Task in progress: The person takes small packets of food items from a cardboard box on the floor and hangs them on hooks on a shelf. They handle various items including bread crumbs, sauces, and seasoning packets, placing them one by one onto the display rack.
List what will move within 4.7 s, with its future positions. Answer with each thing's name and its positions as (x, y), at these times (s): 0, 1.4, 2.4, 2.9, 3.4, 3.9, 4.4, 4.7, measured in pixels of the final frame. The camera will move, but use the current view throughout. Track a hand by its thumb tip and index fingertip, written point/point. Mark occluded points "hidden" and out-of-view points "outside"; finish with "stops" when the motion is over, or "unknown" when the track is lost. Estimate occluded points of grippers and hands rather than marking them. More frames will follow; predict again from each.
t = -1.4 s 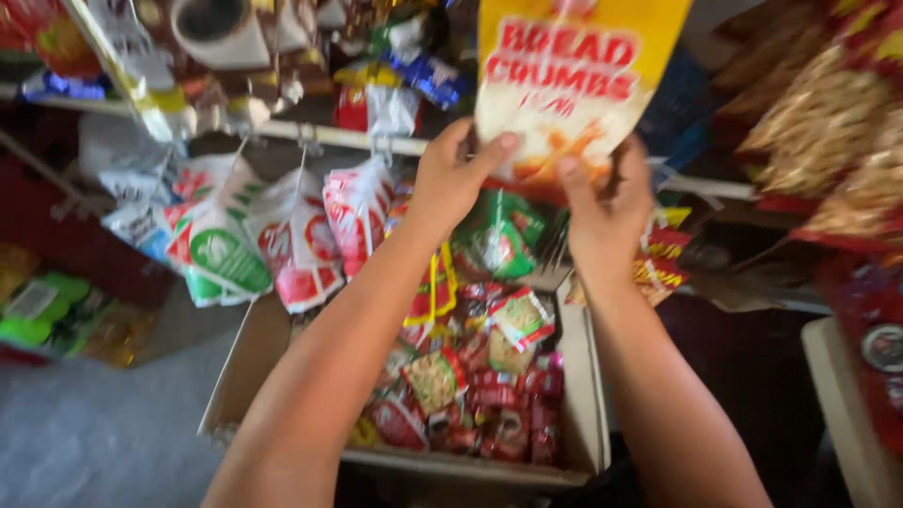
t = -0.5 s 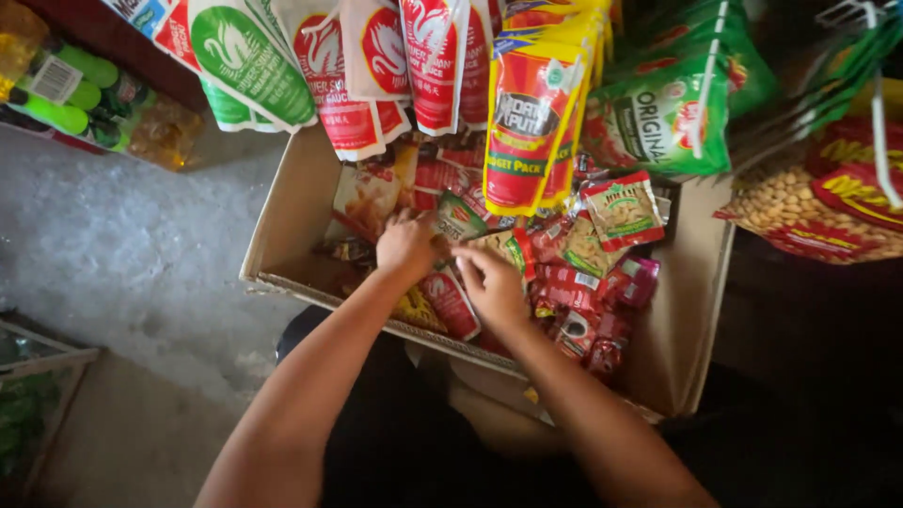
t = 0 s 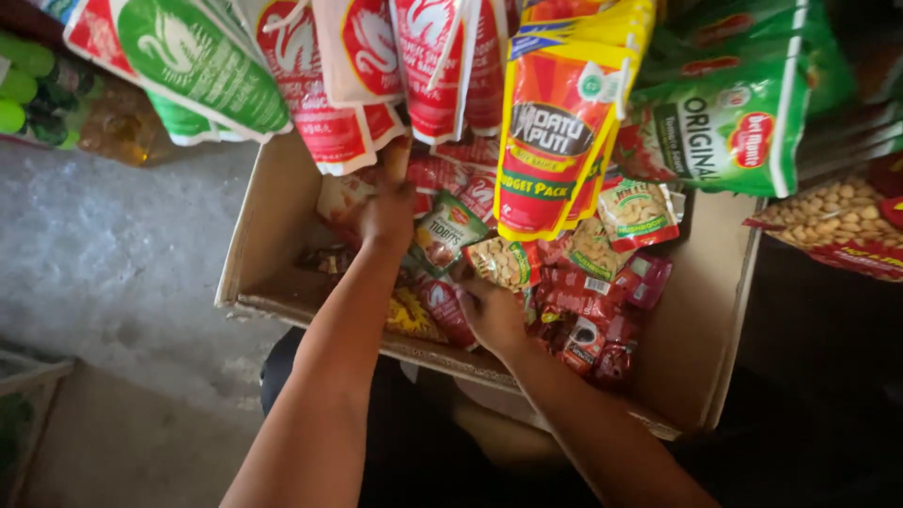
yellow bread crumbs packet: (356, 198) (532, 349) hidden hidden hidden hidden hidden hidden
yellow bread crumbs packet: hidden (574, 285) (623, 421) stops
left hand: (406, 195)/(408, 187) (504, 350)/(460, 295) unknown
right hand: (459, 293)/(458, 283) (559, 324)/(610, 310) unknown

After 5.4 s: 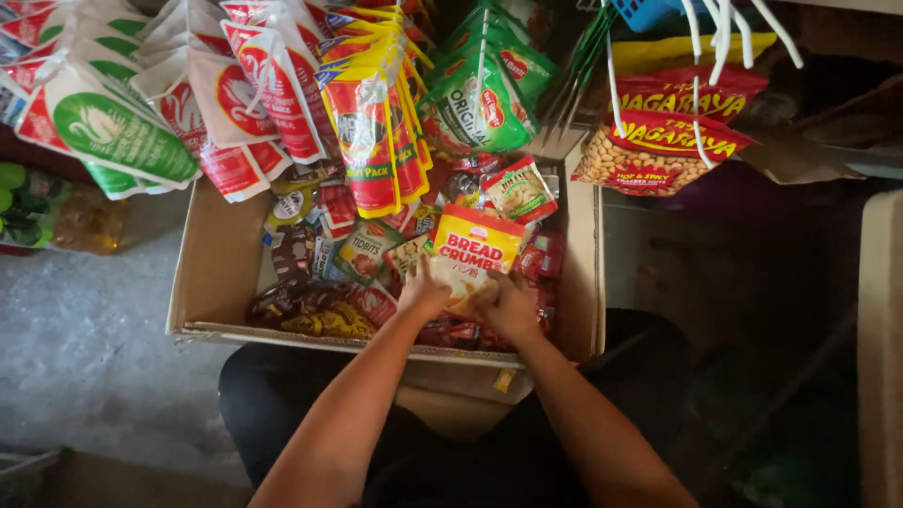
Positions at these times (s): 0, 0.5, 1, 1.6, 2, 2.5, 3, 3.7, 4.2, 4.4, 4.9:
yellow bread crumbs packet: (471, 260) (467, 274) (468, 280) hidden hidden hidden hidden outside outside outside outside
left hand: (451, 286)/(421, 249) (449, 290)/(438, 278) (428, 293)/(379, 246) unknown
right hand: (478, 299)/(491, 271) (481, 291)/(491, 274) (502, 300)/(515, 259) unknown

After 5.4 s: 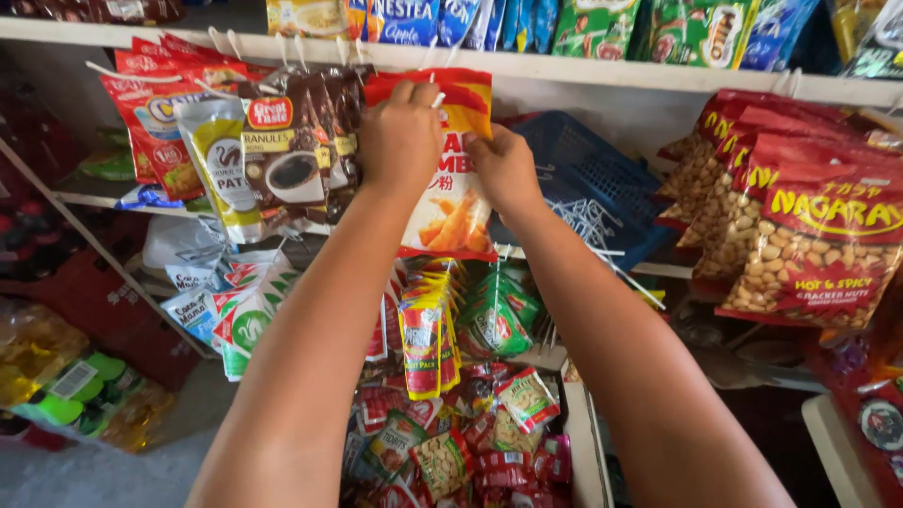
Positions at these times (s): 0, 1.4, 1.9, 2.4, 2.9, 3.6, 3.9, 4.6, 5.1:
yellow bread crumbs packet: (440, 167) hidden hidden hidden hidden (482, 177) stops
red and white soy sauce pouch: hidden outside outside outside (500, 458) (631, 362) (639, 349) (621, 380) (610, 385)
white wire display hook: hidden hidden hidden hidden hidden hidden (643, 243) (726, 186) (685, 273)
Jolly mushrooms packet: (442, 463) (445, 462) (460, 450) stops
left hand: (434, 108)/(432, 92) (430, 475)/(413, 443) (442, 476)/(447, 464) outside (487, 456)/(485, 449) (611, 255)/(625, 232) (592, 227)/(620, 216) (627, 197)/(655, 178) (542, 216)/(556, 202)
right hand: (466, 135)/(457, 132) outside/(493, 505) outside/(484, 476) outside/(475, 495) (500, 454)/(500, 441) (662, 310)/(665, 324) (680, 292)/(686, 300) (653, 320)/(647, 327) (619, 296)/(622, 267)

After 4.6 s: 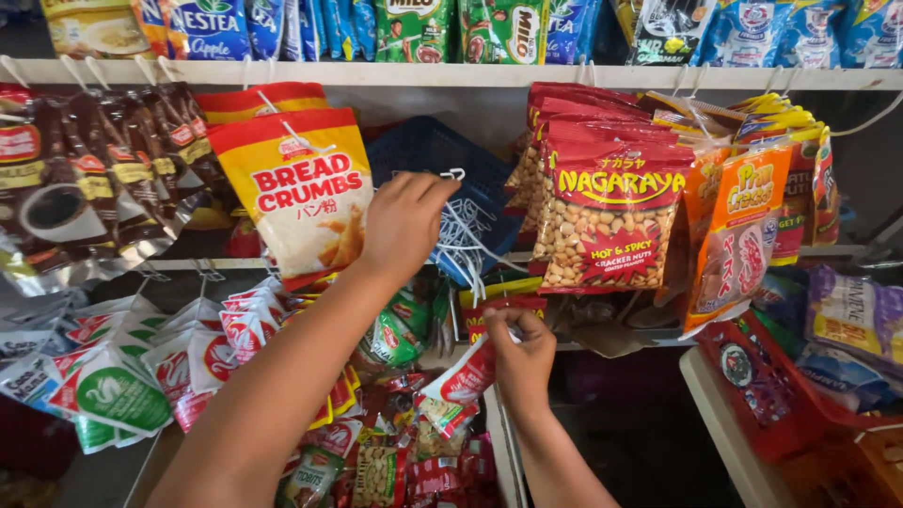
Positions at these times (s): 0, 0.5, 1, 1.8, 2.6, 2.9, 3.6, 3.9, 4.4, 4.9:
red and white soy sauce pouch: (466, 375) (421, 385) (418, 340) (450, 193) (431, 247) (403, 313) (363, 427) (392, 331) (418, 221) (420, 211)
white wire display hook: (451, 190) (373, 281) (402, 262) (411, 82) (380, 115) stops
left hand: (436, 205)/(454, 184) (331, 234)/(339, 220) (387, 190)/(391, 184) (421, 115)/(423, 78) (422, 214)/(434, 208) (392, 353)/(394, 323) (358, 382)/(362, 370) (381, 267)/(388, 259) (415, 122)/(409, 114) (411, 115)/(408, 108)
right hand: (493, 313)/(490, 321) (426, 300)/(432, 271) (438, 249)/(447, 217) (435, 79)/(438, 81) (435, 155)/(454, 121) (450, 220)/(440, 218) (400, 360)/(393, 344) (443, 261)/(438, 249) (444, 128)/(445, 109) (441, 123)/(437, 104)

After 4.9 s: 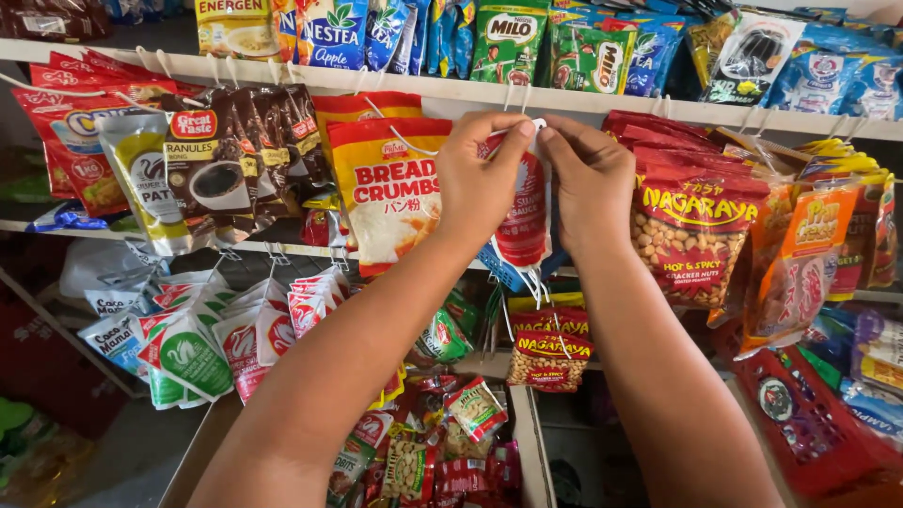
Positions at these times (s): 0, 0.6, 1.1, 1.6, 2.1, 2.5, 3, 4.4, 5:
red and white soy sauce pouch: (522, 205) (512, 205) (503, 195) hidden hidden hidden hidden hidden hidden
red and white soy sauce pouch: hidden hidden hidden hidden hidden hidden hidden (390, 431) (428, 485)
green Tidbits pouch: hidden hidden hidden hidden (349, 420) (346, 438) (375, 449) (396, 507) hidden
left hand: (527, 125)/(523, 119) (521, 135)/(519, 137) (493, 146)/(502, 133) (494, 184)/(495, 173) (421, 430)/(426, 416) (354, 465)/(335, 431) (369, 467)/(364, 448) (377, 449)/(387, 432) outside/(420, 481)
right hand: (546, 134)/(543, 118) (540, 144)/(539, 136) (527, 158)/(517, 142) (496, 172)/(496, 168) (422, 405)/(412, 392) (427, 493)/(424, 482) (423, 484)/(415, 467) (427, 493)/(426, 462) (428, 493)/(429, 458)

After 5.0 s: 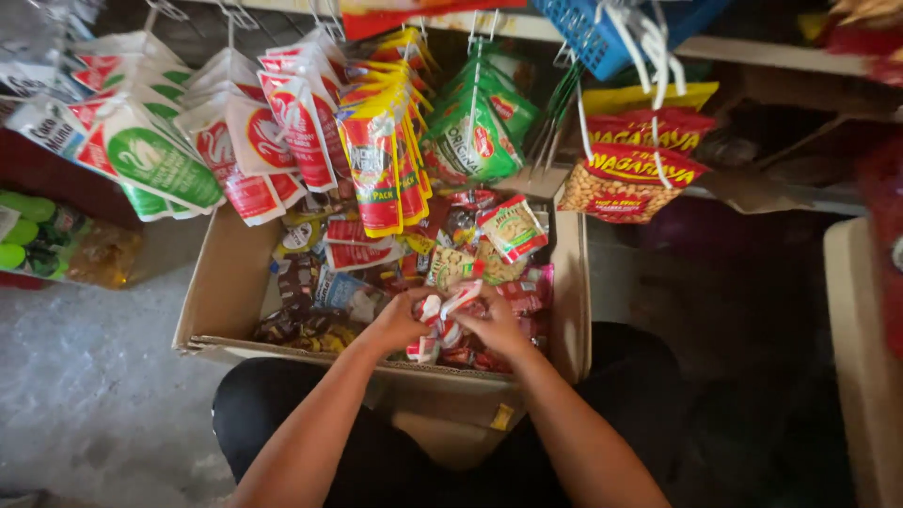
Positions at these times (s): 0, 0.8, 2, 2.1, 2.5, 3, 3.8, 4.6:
red and white soy sauce pouch: (454, 306) (510, 296) (815, 119) (878, 81) outside outside outside outside
left hand: (431, 331)/(446, 300) (495, 250)/(492, 236) unknown
right hand: (453, 315)/(456, 282) (516, 268)/(510, 252) unknown

